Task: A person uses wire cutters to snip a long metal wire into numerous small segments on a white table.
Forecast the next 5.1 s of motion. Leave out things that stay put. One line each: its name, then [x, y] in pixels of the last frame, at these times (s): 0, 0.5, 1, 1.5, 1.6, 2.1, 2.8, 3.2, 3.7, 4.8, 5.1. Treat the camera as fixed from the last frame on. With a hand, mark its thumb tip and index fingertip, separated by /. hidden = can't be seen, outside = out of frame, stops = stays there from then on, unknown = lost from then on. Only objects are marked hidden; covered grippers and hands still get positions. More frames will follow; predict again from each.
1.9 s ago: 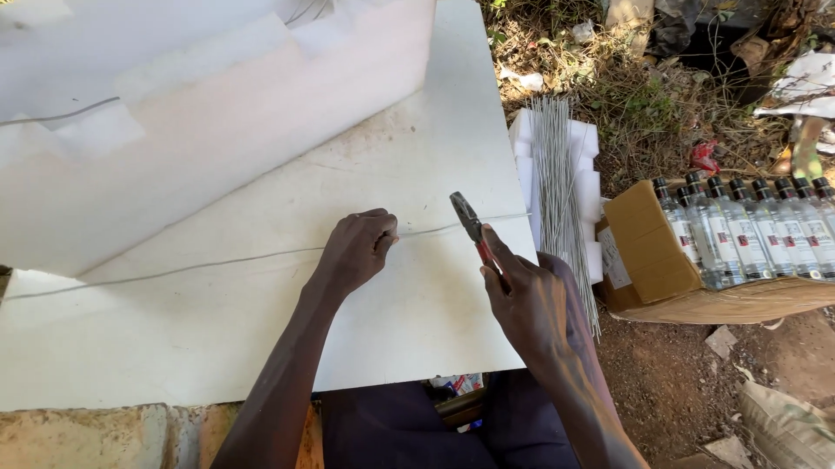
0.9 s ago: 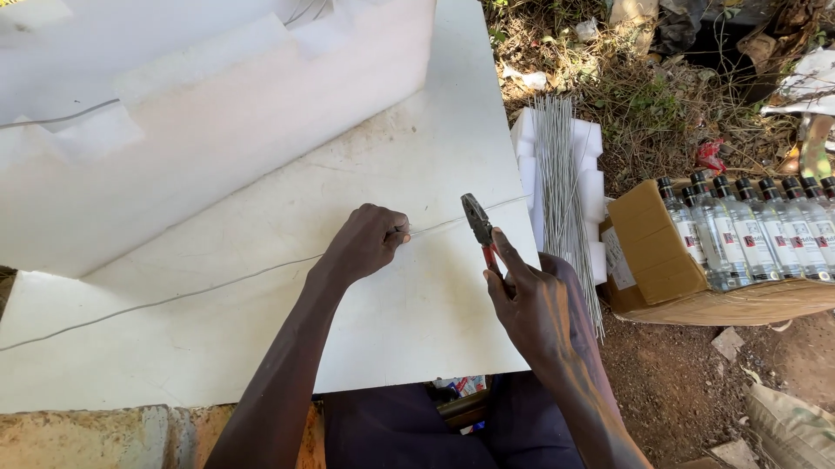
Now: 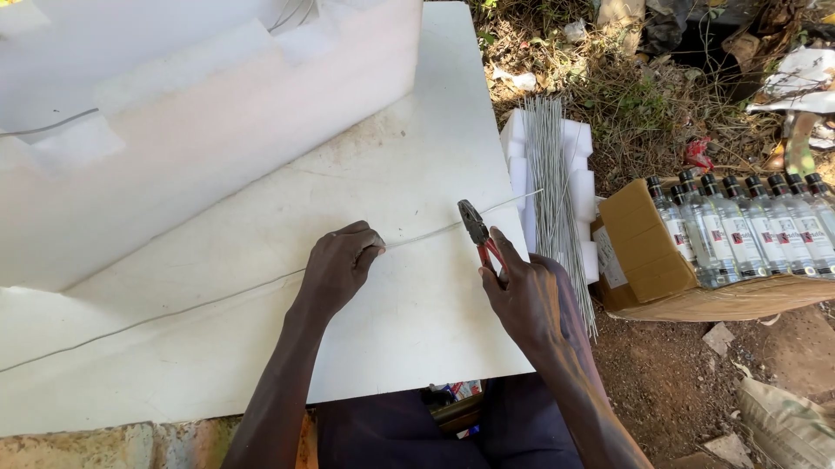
red-handled pliers: [483, 242] [480, 258] [524, 238] [498, 244] [502, 233] [497, 245] [478, 250] [462, 254] [463, 245] [521, 242] [534, 252]
long metal wire: [264, 284] [267, 284] [263, 281] [261, 278] [262, 280] [260, 280] [274, 274] [270, 280] [265, 278] [284, 280] [282, 277]
left hand: [374, 249]/[377, 257] [373, 245]/[371, 262] [374, 247]/[363, 268] [374, 246]/[362, 265] [376, 246]/[364, 265] [354, 258]/[350, 266] [368, 249]/[354, 267] [370, 250]/[356, 269] [369, 251]/[357, 266] [365, 251]/[369, 258] [369, 250]/[373, 253]
right hand: [488, 272]/[491, 230] [486, 289]/[490, 245] [528, 274]/[535, 235] [507, 276]/[505, 235] [509, 268]/[509, 226] [505, 278]/[501, 236] [489, 280]/[485, 239] [474, 285]/[467, 242] [471, 274]/[468, 234] [520, 275]/[528, 234] [530, 284]/[545, 245]

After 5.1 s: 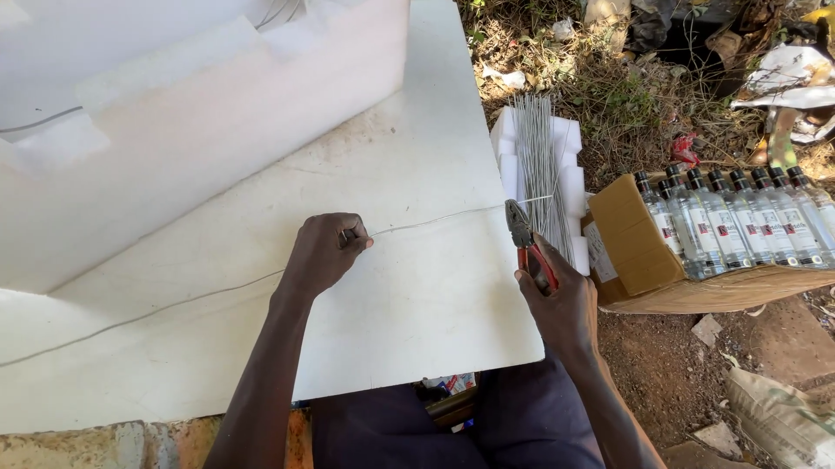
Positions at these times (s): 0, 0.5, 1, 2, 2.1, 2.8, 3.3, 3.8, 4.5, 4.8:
red-handled pliers: [524, 245] [509, 235] [499, 227] [491, 238] [491, 241] [521, 249] [516, 196] [513, 214] [511, 260] [519, 260]
long metal wire: [274, 274] [271, 290] [286, 279] [288, 282] [287, 283] [274, 289] [275, 281] [272, 277] [310, 270] [289, 280]
right hand: [521, 276]/[535, 238] [510, 264]/[520, 226] [502, 254]/[507, 216] [500, 268]/[495, 227] [498, 272]/[495, 232] [520, 278]/[529, 240] [523, 224]/[524, 185] [514, 244]/[520, 206] [501, 287]/[517, 247] [511, 289]/[529, 254]

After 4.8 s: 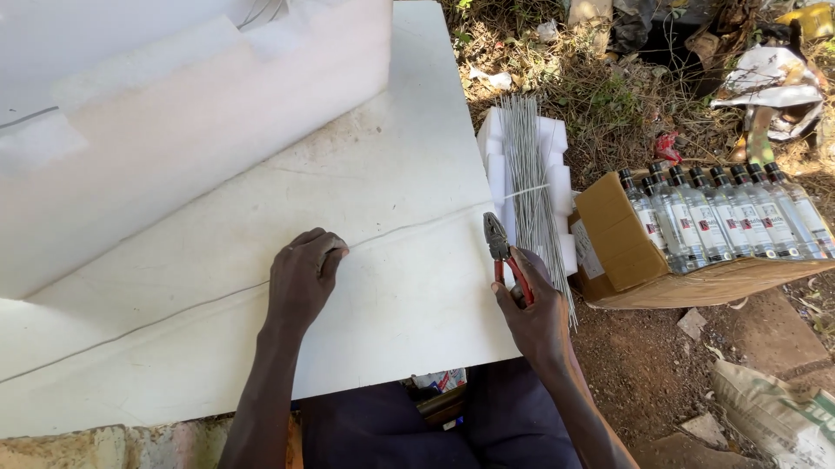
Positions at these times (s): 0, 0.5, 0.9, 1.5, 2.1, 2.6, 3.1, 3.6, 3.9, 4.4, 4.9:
red-handled pliers: [501, 257] [492, 221] [488, 228] [461, 235] [444, 245] [500, 264] [483, 237] [474, 235] [477, 231] [464, 277] [468, 282]
long metal wire: [271, 280] [266, 276] [266, 278] [291, 278] [295, 281] [312, 268] [304, 271] [306, 269] [309, 268] [302, 275] [328, 263]
left hand: [344, 249]/[345, 255] [336, 251]/[334, 265] [334, 250]/[330, 264] [365, 245]/[363, 262] [366, 249]/[364, 264] [366, 248]/[366, 258] [368, 250]/[369, 261] [369, 250]/[367, 261] [369, 252]/[369, 261] [373, 255]/[373, 263] [343, 269]/[342, 255]
right hand: [494, 285]/[511, 250] [500, 250]/[499, 213] [494, 254]/[494, 213] [472, 268]/[468, 227] [454, 274]/[450, 233] [497, 297]/[510, 259] [487, 266]/[491, 228] [483, 263]/[477, 225] [484, 263]/[486, 221] [467, 313]/[474, 273] [468, 317]/[477, 275]

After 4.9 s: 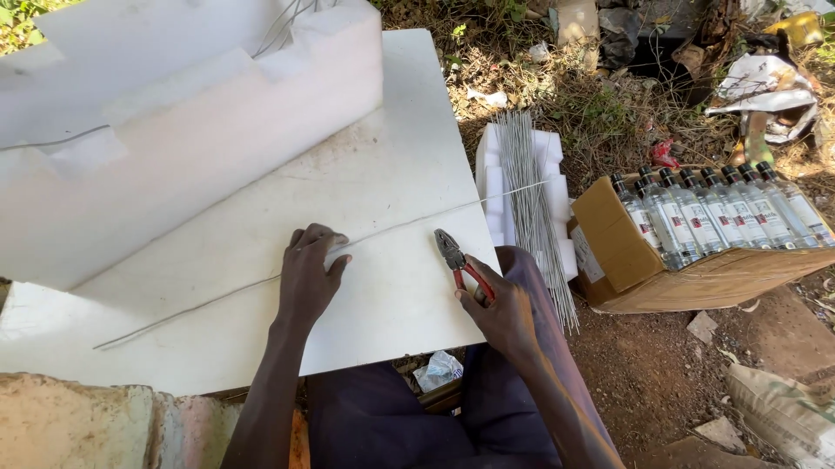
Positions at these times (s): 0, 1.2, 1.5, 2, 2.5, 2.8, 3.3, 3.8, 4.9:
red-handled pliers: [458, 266] [456, 235] [476, 255] [480, 260] [484, 226] [479, 243] [457, 264] [434, 258] [466, 253]
long metal wire: [331, 251] [354, 253] [358, 255] [354, 260] [352, 261] [354, 260] [365, 255] stops
left hand: [345, 256]/[344, 244] [340, 262]/[342, 264] [343, 263]/[344, 257] [347, 265]/[349, 260] [347, 264]/[349, 263] [348, 265]/[349, 263] [358, 258]/[358, 260] stops
right hand: [459, 297]/[466, 259] [464, 265]/[459, 231] [468, 282]/[480, 250] [475, 287]/[489, 258] [484, 259]/[490, 226] [478, 273]/[488, 238] [460, 293]/[466, 262] [444, 285]/[438, 251] [469, 284]/[478, 251]

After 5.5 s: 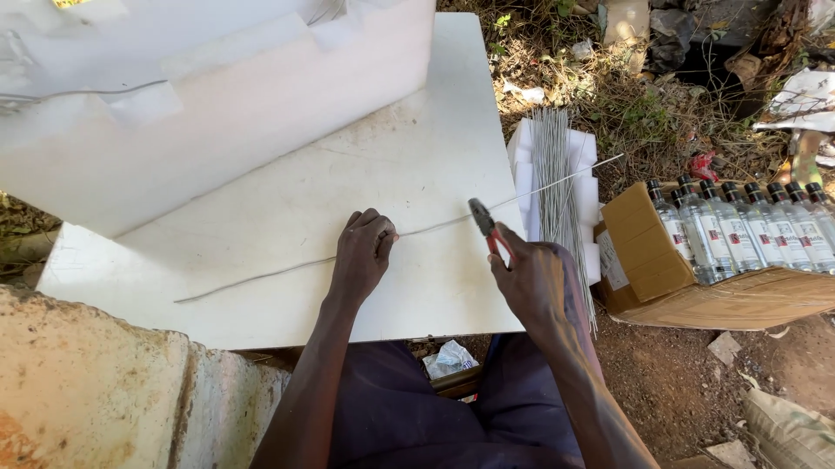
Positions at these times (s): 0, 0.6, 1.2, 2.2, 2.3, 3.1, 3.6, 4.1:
red-handled pliers: [489, 233] [515, 257] [503, 234] [508, 236] [512, 252] [503, 233] [507, 247] [490, 253]
left hand: [393, 235]/[392, 243] [397, 238]/[398, 242] [397, 240]/[397, 241] [394, 241]/[395, 244] [398, 241]/[396, 242] [392, 239]/[392, 246] [394, 241]/[392, 241] [356, 254]/[355, 254]
right hand: [494, 259]/[496, 227] [515, 286]/[528, 258] [506, 262]/[517, 232] [508, 266]/[521, 237] [506, 279]/[522, 250] [508, 260]/[513, 232] [508, 277]/[519, 251] [492, 284]/[501, 256]

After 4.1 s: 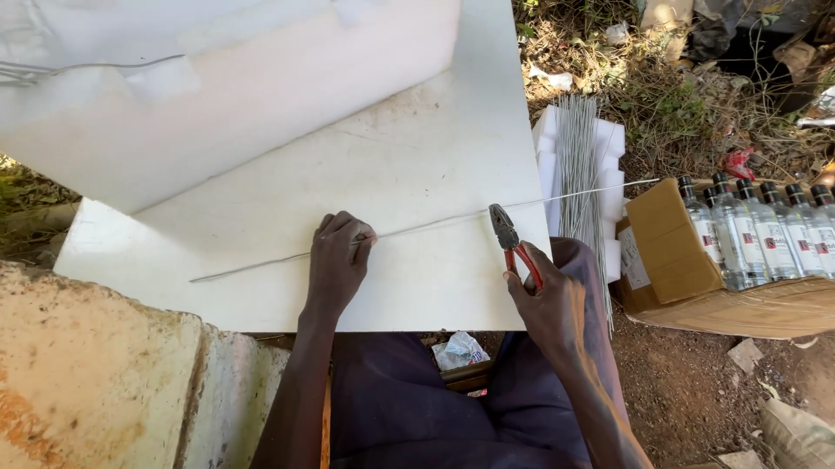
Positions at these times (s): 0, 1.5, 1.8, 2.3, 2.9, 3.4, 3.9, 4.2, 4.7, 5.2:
red-handled pliers: [510, 245] [488, 243] [478, 245] [466, 248] [478, 246] [492, 252] [456, 243] [457, 238] [470, 245] [470, 244]
long metal wire: [420, 227] [439, 229] [440, 227] [444, 224] [461, 208] [475, 216] [471, 214] [472, 213] [496, 211] [495, 210]
left hand: [372, 239]/[371, 239] [360, 250]/[359, 255] [363, 252]/[360, 260] [364, 249]/[362, 257] [393, 240]/[392, 244] [363, 251]/[362, 246] [363, 253]/[365, 254] [361, 254]/[363, 256] [338, 260]/[339, 258] [349, 259]/[351, 265]
right hand: [510, 277]/[521, 249] [486, 275]/[499, 240] [483, 277]/[488, 240] [477, 279]/[473, 244] [480, 279]/[490, 246] [489, 284]/[507, 254] [461, 275]/[463, 242] [464, 270]/[463, 234] [478, 275]/[481, 242] [477, 278]/[483, 243]

